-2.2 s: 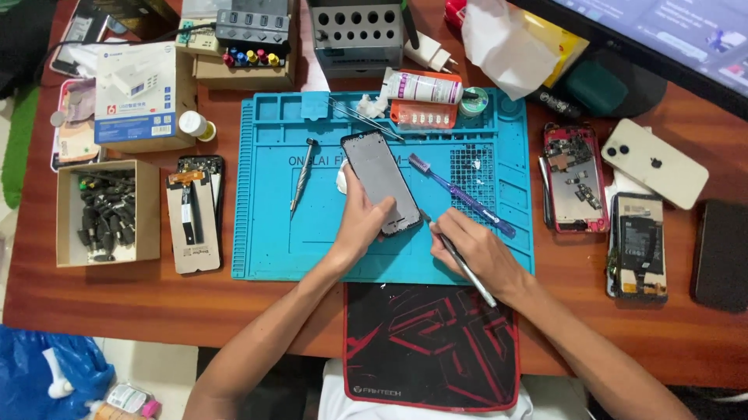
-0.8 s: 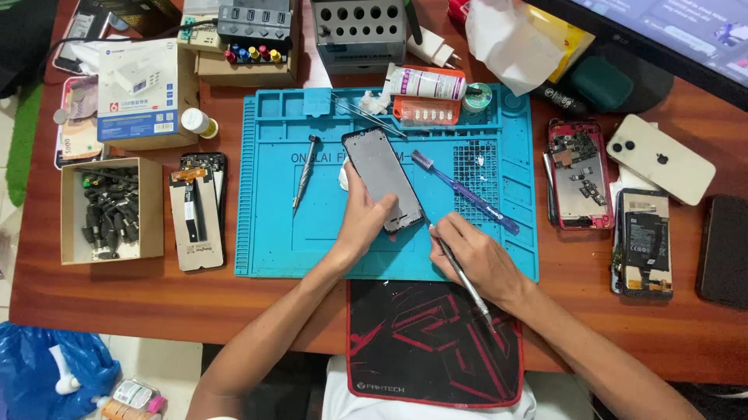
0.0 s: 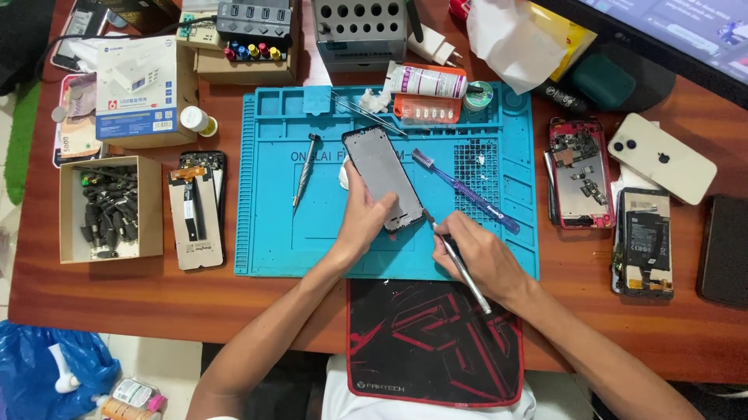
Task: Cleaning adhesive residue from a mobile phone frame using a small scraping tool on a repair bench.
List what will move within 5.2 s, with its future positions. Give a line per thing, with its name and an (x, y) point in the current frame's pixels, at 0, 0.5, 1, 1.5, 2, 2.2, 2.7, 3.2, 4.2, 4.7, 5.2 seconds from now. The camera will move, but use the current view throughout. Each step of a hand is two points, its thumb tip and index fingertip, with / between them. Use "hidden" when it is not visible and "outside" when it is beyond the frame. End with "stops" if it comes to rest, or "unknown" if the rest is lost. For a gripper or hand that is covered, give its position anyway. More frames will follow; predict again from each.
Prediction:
silver-handled scraping knife: (459, 265) (458, 260) (452, 248) (461, 267) (455, 267) (450, 259) (448, 257) (446, 249) (456, 262) (462, 264) (456, 255)
left hand: (402, 199)/(355, 149) (401, 198)/(356, 149) (403, 198)/(353, 154) (403, 198)/(349, 156) (400, 199)/(355, 150) (400, 198)/(350, 158) (407, 194)/(348, 153) (408, 194)/(348, 152) (398, 190)/(348, 161) stops
right hand: (437, 239)/(436, 236) (432, 235)/(435, 237) (430, 225)/(433, 232) (434, 231)/(432, 233) (429, 234)/(430, 236) (425, 227)/(426, 230) (425, 224)/(427, 230) (422, 218)/(425, 224) (429, 225)/(432, 231) (434, 231)/(437, 235) (427, 221)/(430, 226)

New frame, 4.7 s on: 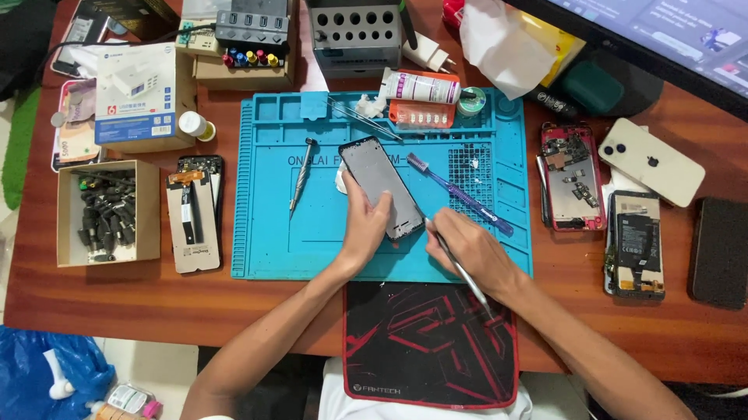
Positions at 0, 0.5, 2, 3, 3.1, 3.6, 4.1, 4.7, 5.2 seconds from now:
silver-handled scraping knife: (457, 265) (452, 256) (461, 263) (455, 243) (461, 250) (451, 244) (461, 266) (455, 266) (447, 249)
right hand: (429, 233)/(432, 237) (422, 222)/(425, 228) (431, 231)/(433, 234) (427, 218)/(428, 218) (431, 223)/(434, 228) (424, 220)/(427, 224) (428, 232)/(430, 234) (429, 234)/(430, 237) (420, 217)/(426, 224)

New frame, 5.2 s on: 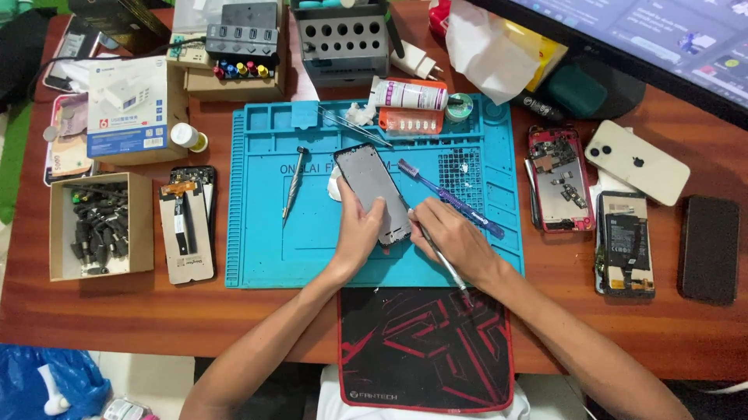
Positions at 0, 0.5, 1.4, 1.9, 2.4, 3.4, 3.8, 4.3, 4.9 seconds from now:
silver-handled scraping knife: (438, 253) (463, 268) (449, 279) (451, 278) (447, 276) (451, 279) (447, 270) (457, 251) (449, 249)
right hand: (411, 222)/(417, 229) (430, 238)/(432, 234) (423, 243)/(429, 249) (425, 242)/(429, 249) (420, 243)/(428, 250) (422, 243)/(430, 250) (421, 236)/(426, 243) (432, 214)/(426, 211) (427, 214)/(432, 217)

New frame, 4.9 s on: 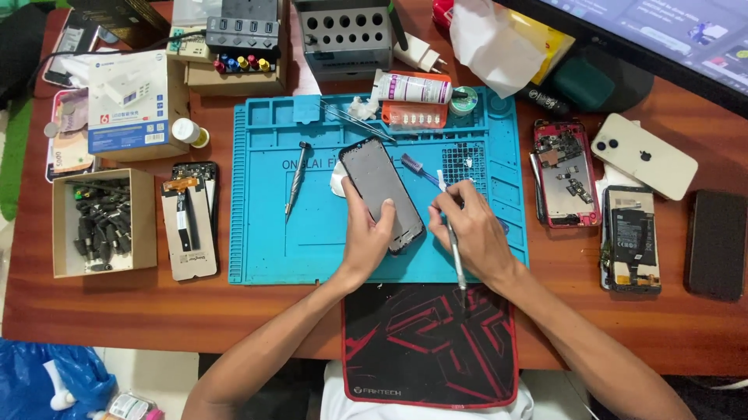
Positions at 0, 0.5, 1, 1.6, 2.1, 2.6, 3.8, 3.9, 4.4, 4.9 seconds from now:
silver-handled scraping knife: (453, 245) (464, 257) (456, 274) (452, 269) (450, 266) (449, 267) (464, 261) (459, 262) stops
left hand: (394, 204)/(350, 172) (390, 192)/(381, 168) (387, 205)/(363, 174) (385, 204)/(360, 173) (389, 206)/(338, 172) stops
right hand: (432, 209)/(437, 213) (422, 225)/(427, 224) (425, 239)/(426, 239) (421, 235)/(426, 241) (418, 233)/(424, 239) (418, 234)/(425, 240) (428, 234)/(431, 233) (430, 239)/(430, 235) (431, 240)/(432, 238) (427, 242)/(430, 242)

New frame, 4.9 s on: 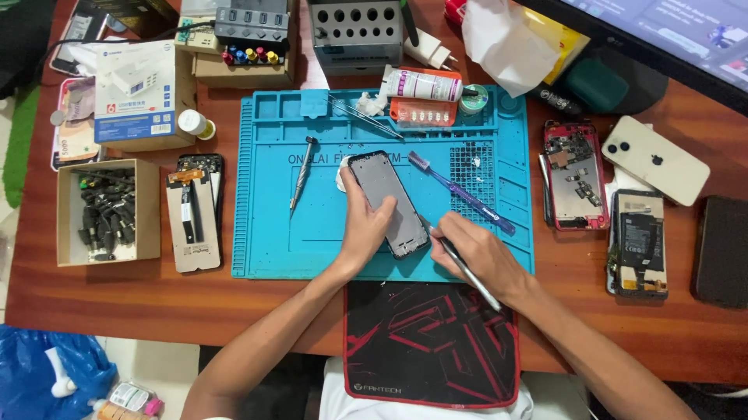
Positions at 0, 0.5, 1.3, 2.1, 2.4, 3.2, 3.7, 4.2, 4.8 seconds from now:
silver-handled scraping knife: (462, 266) (461, 266) (457, 276) (457, 272) (458, 270) (462, 272) (475, 260) (455, 251) (455, 248)
right hand: (432, 241)/(436, 241) (432, 238)/(437, 242) (431, 245)/(433, 249) (430, 242)/(435, 248) (426, 235)/(433, 243) (430, 241)/(437, 246) (439, 230)/(436, 223) (427, 228)/(427, 228) (425, 224)/(428, 228)

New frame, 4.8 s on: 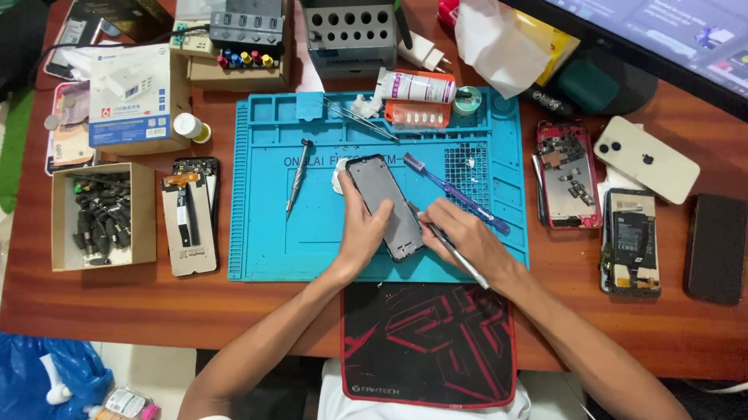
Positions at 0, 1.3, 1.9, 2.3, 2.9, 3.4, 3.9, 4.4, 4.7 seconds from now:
silver-handled scraping knife: (451, 249) (453, 249) (459, 260) (452, 253) (453, 252) (463, 263) (465, 263) (459, 274) (458, 273)
right hand: (421, 225)/(424, 230) (420, 227)/(429, 231) (426, 238)/(437, 242) (422, 231)/(434, 240) (421, 227)/(433, 238) (427, 239)/(438, 245) (428, 241)/(439, 246) (430, 245)/(431, 247) (431, 244)/(433, 249)

